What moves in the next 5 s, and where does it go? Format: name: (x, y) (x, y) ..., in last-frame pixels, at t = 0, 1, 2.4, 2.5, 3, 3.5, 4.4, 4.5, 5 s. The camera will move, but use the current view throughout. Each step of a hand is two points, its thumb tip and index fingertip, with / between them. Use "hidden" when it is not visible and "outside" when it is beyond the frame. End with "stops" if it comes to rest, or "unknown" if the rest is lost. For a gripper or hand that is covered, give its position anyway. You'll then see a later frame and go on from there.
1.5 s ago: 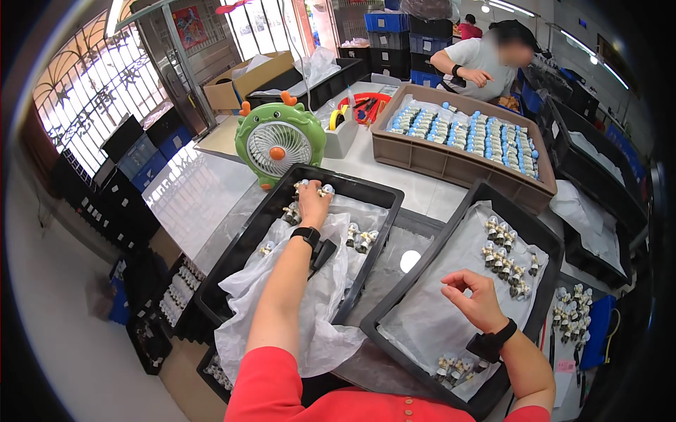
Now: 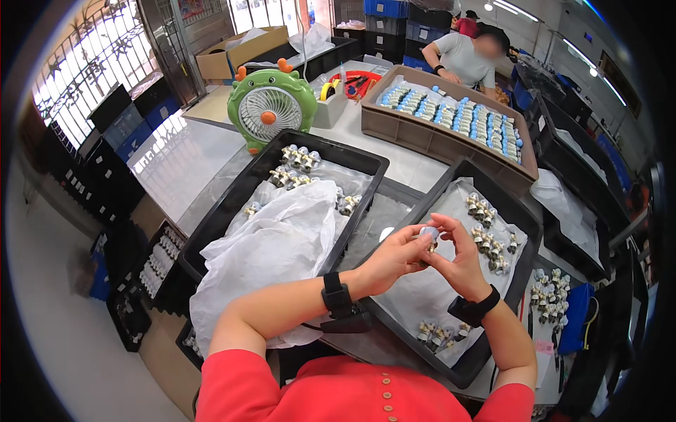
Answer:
left hand: (426, 232)/(432, 227) (424, 233)/(432, 228) (417, 231)/(424, 218) (417, 231)/(424, 218) (420, 234)/(423, 222) (429, 249)/(429, 224) (412, 228)/(428, 233) stops
right hand: (426, 252)/(436, 214) (420, 271)/(433, 214) (419, 267)/(431, 215) (421, 267)/(430, 216) (420, 267)/(428, 220) (417, 267)/(431, 219) (415, 269)/(436, 213) (413, 269)/(433, 214) (409, 272)/(434, 209)

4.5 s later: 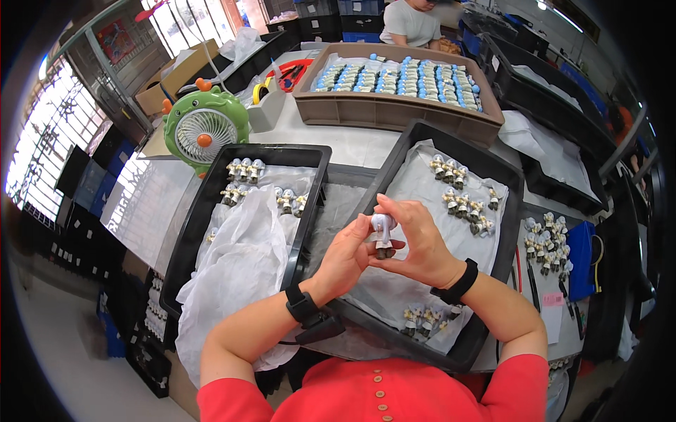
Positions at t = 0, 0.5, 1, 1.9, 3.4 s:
small white figurine with pale blue head: (383, 235) (383, 234) (388, 231) (273, 172) hidden
crumpled white liner sheet: (239, 270) (239, 270) (239, 270) (241, 293) (241, 284)
left hand: (363, 215)/(388, 217) (364, 217)/(391, 217) (382, 222)/(370, 198) (255, 178)/(257, 165) (208, 183)/(209, 181)
right hand: (379, 259)/(380, 199) (374, 264)/(381, 191) (386, 250)/(381, 205) (258, 191)/(261, 151) (309, 198)/(300, 178)

